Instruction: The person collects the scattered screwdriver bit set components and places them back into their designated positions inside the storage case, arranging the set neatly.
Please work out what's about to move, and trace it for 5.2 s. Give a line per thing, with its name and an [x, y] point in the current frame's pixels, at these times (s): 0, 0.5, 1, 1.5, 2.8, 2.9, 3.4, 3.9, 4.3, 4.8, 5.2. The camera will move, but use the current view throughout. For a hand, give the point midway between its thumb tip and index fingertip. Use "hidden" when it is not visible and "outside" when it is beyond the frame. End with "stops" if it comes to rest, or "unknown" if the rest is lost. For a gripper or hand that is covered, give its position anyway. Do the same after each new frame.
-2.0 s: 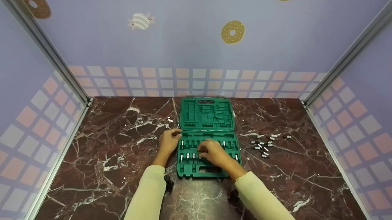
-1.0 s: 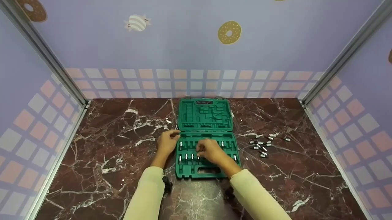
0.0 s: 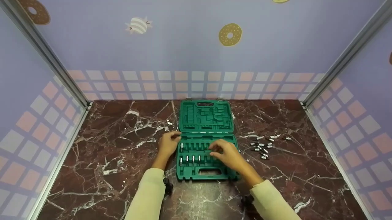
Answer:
silver socket with black bit: [265, 158] [265, 158] [265, 158] [265, 158] [264, 158] [264, 158] [264, 158] [264, 158] [263, 158] [257, 157] [251, 156]
right hand: [207, 149] [225, 148] [244, 147] [260, 146] [262, 156] [262, 156] [262, 156] [262, 157] [260, 156] [254, 155] [248, 154]

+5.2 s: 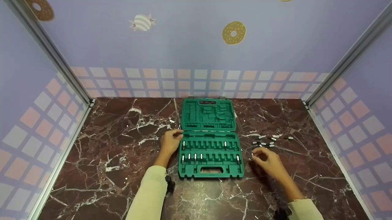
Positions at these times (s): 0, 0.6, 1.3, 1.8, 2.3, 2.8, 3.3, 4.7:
silver socket with black bit: [253, 155] [239, 154] [225, 155] [214, 155] [209, 155] stops
right hand: [250, 153] [235, 151] [221, 153] [210, 153] [206, 153] [204, 152] [204, 151] [213, 150]

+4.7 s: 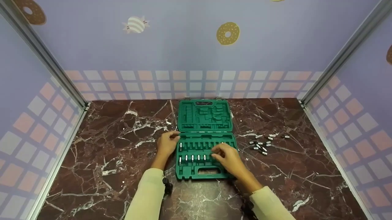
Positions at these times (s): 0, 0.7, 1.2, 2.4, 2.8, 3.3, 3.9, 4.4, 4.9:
silver socket with black bit: [264, 153] hidden hidden [264, 153] [264, 153] [263, 153] [255, 153] [245, 153] [234, 154]
right hand: [210, 151] [241, 149] [256, 148] [262, 151] [262, 151] [261, 151] [252, 151] [242, 151] [231, 151]

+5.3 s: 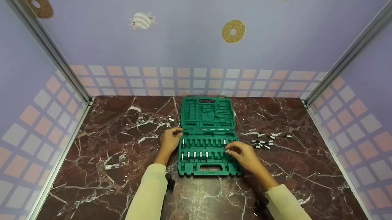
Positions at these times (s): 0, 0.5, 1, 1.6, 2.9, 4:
silver socket with black bit: [227, 152] [217, 153] [213, 154] stops
right hand: [224, 148] [214, 149] [210, 151] [210, 149] [218, 145] [254, 142]

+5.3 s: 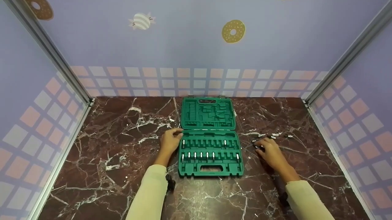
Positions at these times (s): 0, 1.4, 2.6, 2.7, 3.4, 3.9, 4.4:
silver socket with black bit: [257, 147] [255, 147] [231, 150] [228, 152] [219, 155] stops
right hand: [253, 145] [252, 145] [227, 149] [225, 149] [216, 151] stops

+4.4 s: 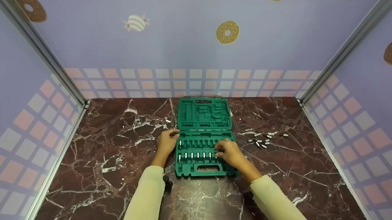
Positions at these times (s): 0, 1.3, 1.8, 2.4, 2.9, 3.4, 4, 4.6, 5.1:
silver socket with black bit: [258, 145] [258, 145] [258, 145] [258, 145] [258, 145] [257, 144] [255, 145] [252, 145] [245, 148]
right hand: [212, 150] [217, 147] [233, 144] [251, 141] [254, 141] [254, 142] [253, 142] [250, 142] [242, 145]

